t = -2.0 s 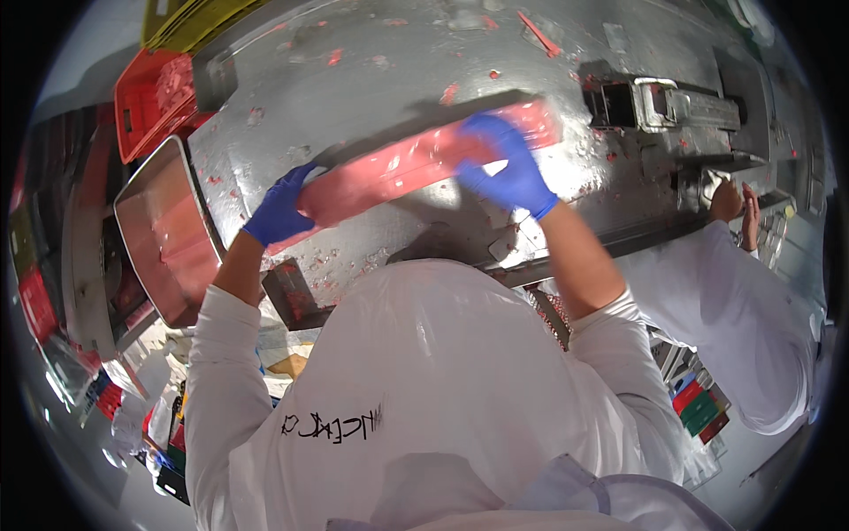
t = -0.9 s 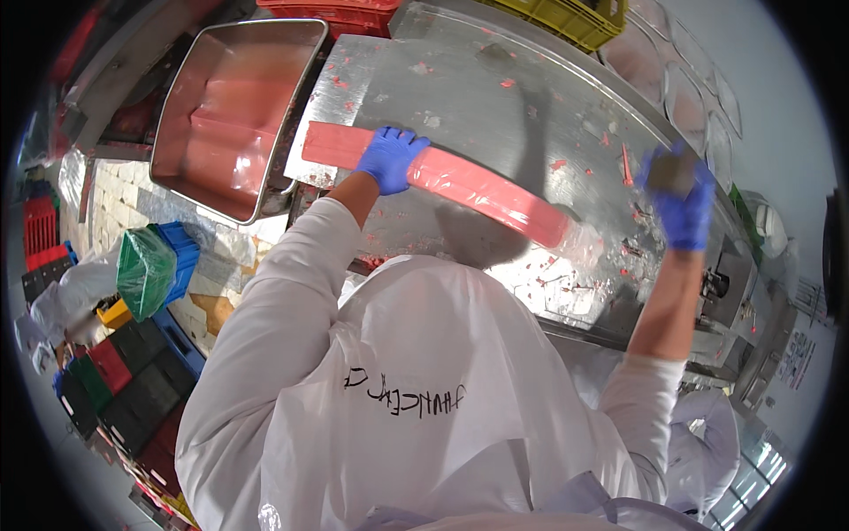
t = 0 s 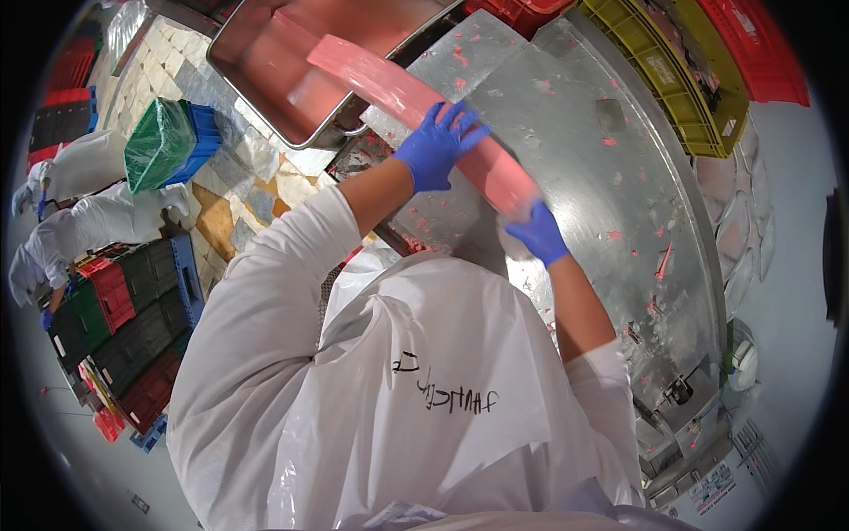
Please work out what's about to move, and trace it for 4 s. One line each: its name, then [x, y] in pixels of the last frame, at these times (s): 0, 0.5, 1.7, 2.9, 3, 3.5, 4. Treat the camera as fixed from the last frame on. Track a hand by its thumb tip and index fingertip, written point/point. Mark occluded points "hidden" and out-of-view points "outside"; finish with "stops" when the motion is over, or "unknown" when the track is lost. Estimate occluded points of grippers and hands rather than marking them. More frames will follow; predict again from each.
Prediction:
long pink meat block: [422, 109] [309, 68] hidden hidden hidden hidden hidden
long pink meat block: hidden hidden hidden [671, 332] [671, 332] [671, 332] [651, 340]
clear plastic sleeve: [464, 146] [415, 154] [590, 233] hidden hidden hidden hidden
left hand: [448, 178]/[484, 129] [362, 105]/[378, 81] [523, 168]/[514, 161] [583, 282]/[587, 277] [579, 286]/[581, 278] [656, 268]/[651, 256] [601, 326]/[603, 305]
right hand: [510, 220]/[516, 207] [475, 234]/[473, 209] [618, 325]/[613, 318] [587, 316]/[584, 300] [589, 322]/[579, 307] [621, 332]/[620, 320] [624, 331]/[624, 315]

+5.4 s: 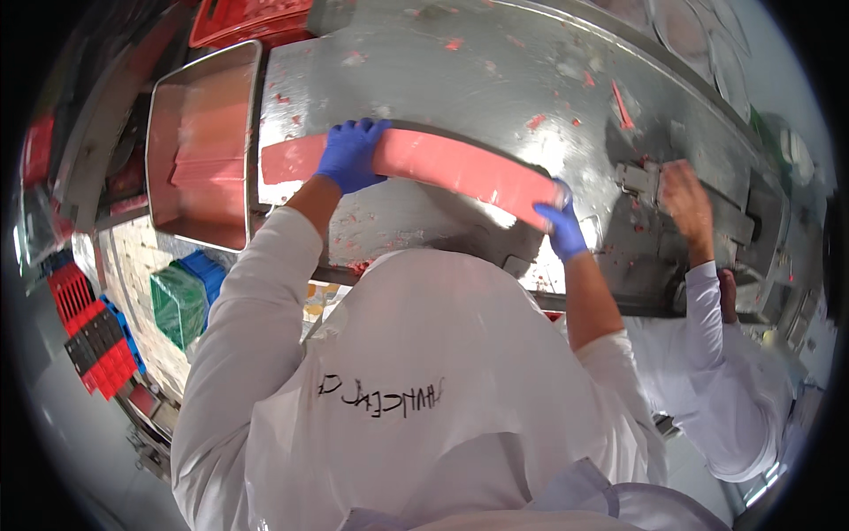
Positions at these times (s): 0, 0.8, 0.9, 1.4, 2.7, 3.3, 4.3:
long pink meat block: [418, 157] [228, 215] [186, 221] [188, 187] hidden hidden hidden
clear plastic sleeve: [448, 163] [410, 197] [354, 189] [304, 211] [414, 212] [432, 213] [374, 291]
left hand: [384, 174]/[386, 125] [397, 220]/[392, 161] [352, 188]/[341, 153] [243, 178]/[248, 154] [332, 188]/[337, 178] [352, 299]/[341, 262] [259, 319]/[279, 312]
right hand: [541, 206]/[552, 181] [454, 222]/[436, 202] [368, 225]/[359, 204] [363, 294]/[355, 253] [514, 246]/[488, 222] [485, 241]/[473, 235] [531, 232]/[534, 219]

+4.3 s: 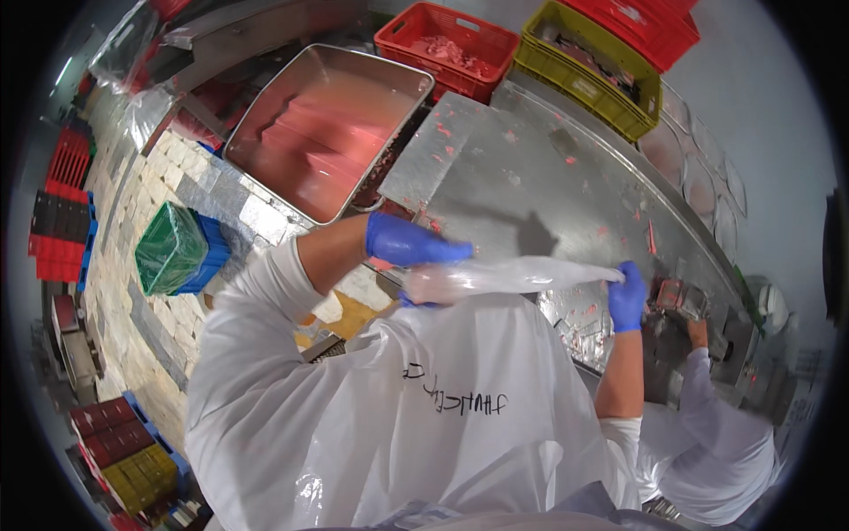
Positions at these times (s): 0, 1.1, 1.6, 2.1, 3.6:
long pink meat block: [669, 293] [669, 293] [669, 293] [669, 293] [540, 203]
clear plastic sleeve: [511, 276] [596, 284] [770, 260] hidden hidden
clear plastic sleeve: hidden [650, 277] [650, 277] [650, 277] [531, 231]
left hand: [463, 231]/[459, 244] [583, 281]/[593, 256] [599, 288]/[599, 266] [637, 263]/[641, 252] [507, 237]/[536, 211]
right hand: [604, 279]/[607, 272] [596, 309]/[593, 297] [765, 259]/[774, 256] [636, 310]/[627, 304] [598, 272]/[603, 274]

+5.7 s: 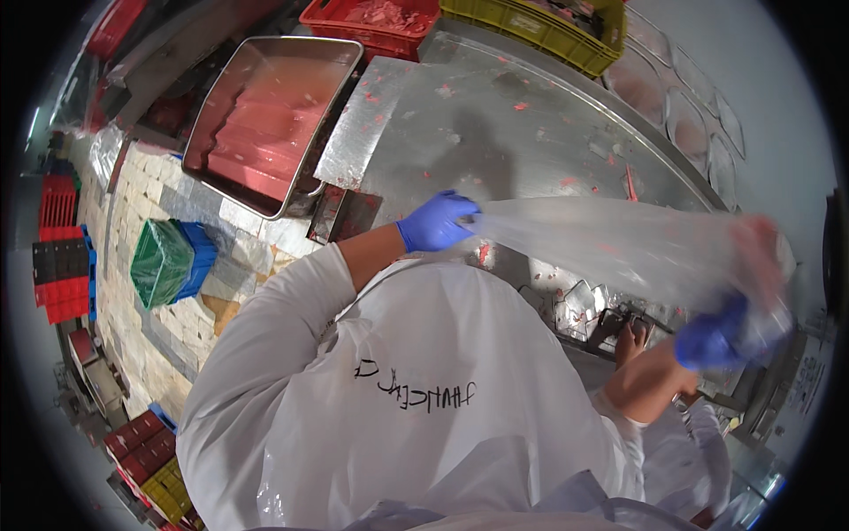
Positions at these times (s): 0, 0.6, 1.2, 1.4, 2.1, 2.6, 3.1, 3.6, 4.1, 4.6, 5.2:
long pink meat block: hidden [639, 244] [639, 244] [639, 244] [639, 244] [639, 244] [639, 244] [644, 228] [631, 244] [558, 206] [481, 161]
clear plastic sleeve: [624, 246] [451, 179] [439, 178] [423, 172] [471, 222] [529, 255] hidden hidden hidden hidden hidden
clear plastic sleeve: hidden hidden hidden hidden [639, 236] [639, 236] [639, 236] [631, 239] [624, 254] [570, 215] [493, 187]
left hand: [468, 232]/[479, 215] [494, 253]/[504, 235] [403, 148]/[401, 130] [436, 171]/[454, 145] [422, 231]/[426, 230] [514, 231]/[516, 230] [624, 192]/[627, 184] [621, 213]/[614, 207] [606, 249]/[598, 246] [460, 178]/[468, 172] [462, 187]/[468, 145]
right hand: [745, 273]/[756, 261] [495, 216]/[511, 200] [514, 274]/[516, 259] [547, 250]/[551, 252] [533, 225]/[536, 221] [549, 251]/[550, 232] [775, 203]/[793, 190] [618, 262]/[609, 252] [608, 257]/[600, 245] [507, 242]/[506, 220] [547, 251]/[559, 237]

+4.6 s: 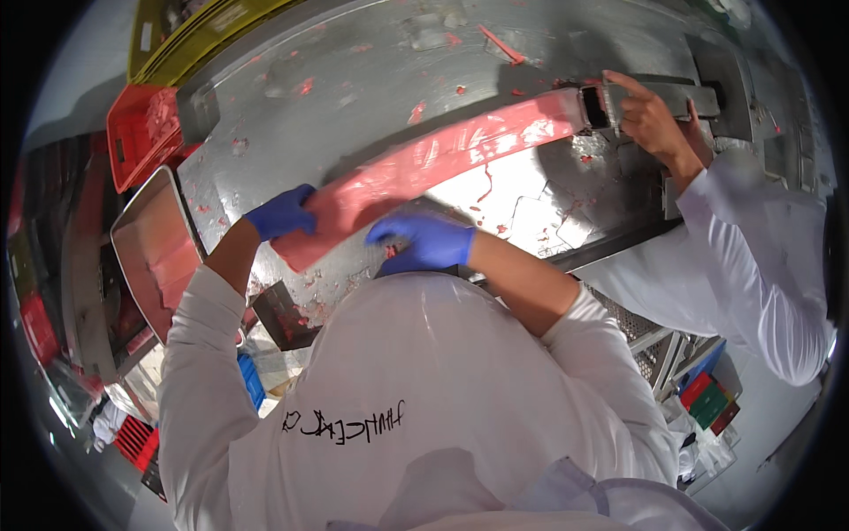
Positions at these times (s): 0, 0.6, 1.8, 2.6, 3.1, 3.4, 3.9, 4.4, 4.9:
long pink meat block: [424, 159] [301, 213] [173, 315] hidden hidden hidden hidden hidden hidden
clear plastic sleeve: [451, 149] [352, 193] [242, 306] [235, 147] [284, 241] [342, 262] [372, 268] [348, 327] [339, 276]
left hand: [310, 227]/[320, 200] [325, 222]/[294, 183] [221, 297]/[213, 280] [272, 203]/[242, 163] [358, 263]/[357, 232] [279, 266]/[283, 250] [327, 357]/[333, 348] [297, 373]/[298, 359] [311, 296]/[356, 279]
right hand: [388, 270]/[374, 240] [452, 214]/[459, 177] [292, 348]/[267, 332] [308, 3]/outside [394, 254]/[369, 235] [431, 267]/[385, 258] [487, 165]/[472, 150] [443, 251]/[430, 240] [353, 328]/[334, 278]

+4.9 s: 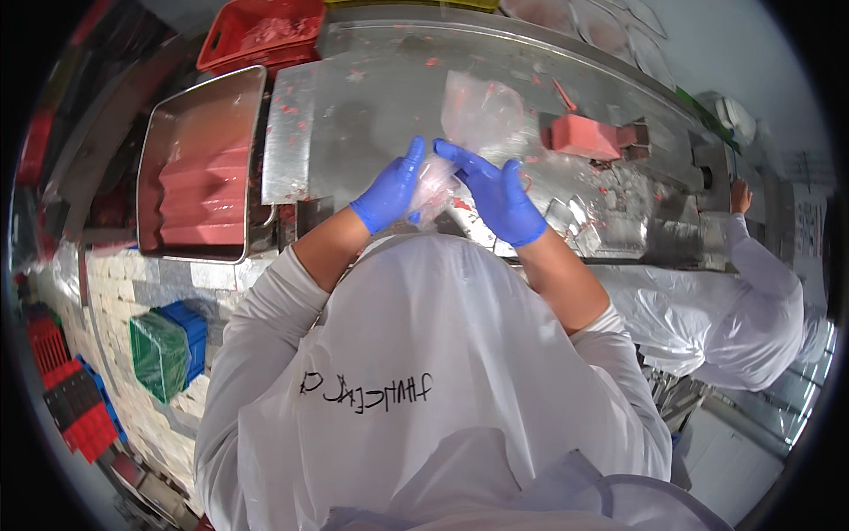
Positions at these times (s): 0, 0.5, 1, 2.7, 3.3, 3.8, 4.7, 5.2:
long pink meat block: [585, 137] [585, 137] [585, 137] [470, 147] [385, 131] [379, 136] [256, 143] [209, 133]
clear plastic sleeve: [458, 146] [483, 180] [630, 127] hidden hidden hidden hidden hidden
clear plastic sleeve: [594, 139] [594, 139] hidden [492, 149] [412, 149] [411, 151] [332, 155] [354, 74]
left hand: [432, 148]/[452, 170] [469, 177]/[468, 144] [573, 149]/[571, 119] [377, 146]/[388, 133] [372, 158]/[374, 117] [373, 158]/[379, 121] [340, 162]/[344, 136] [257, 128]/[258, 114]
right hand: [460, 181]/[447, 151] [481, 213]/[483, 188] [641, 141]/[651, 113] [469, 166]/[463, 163] [485, 198]/[504, 156] [495, 198]/[509, 153] [360, 164]/[357, 165] [467, 50]/[464, 37]

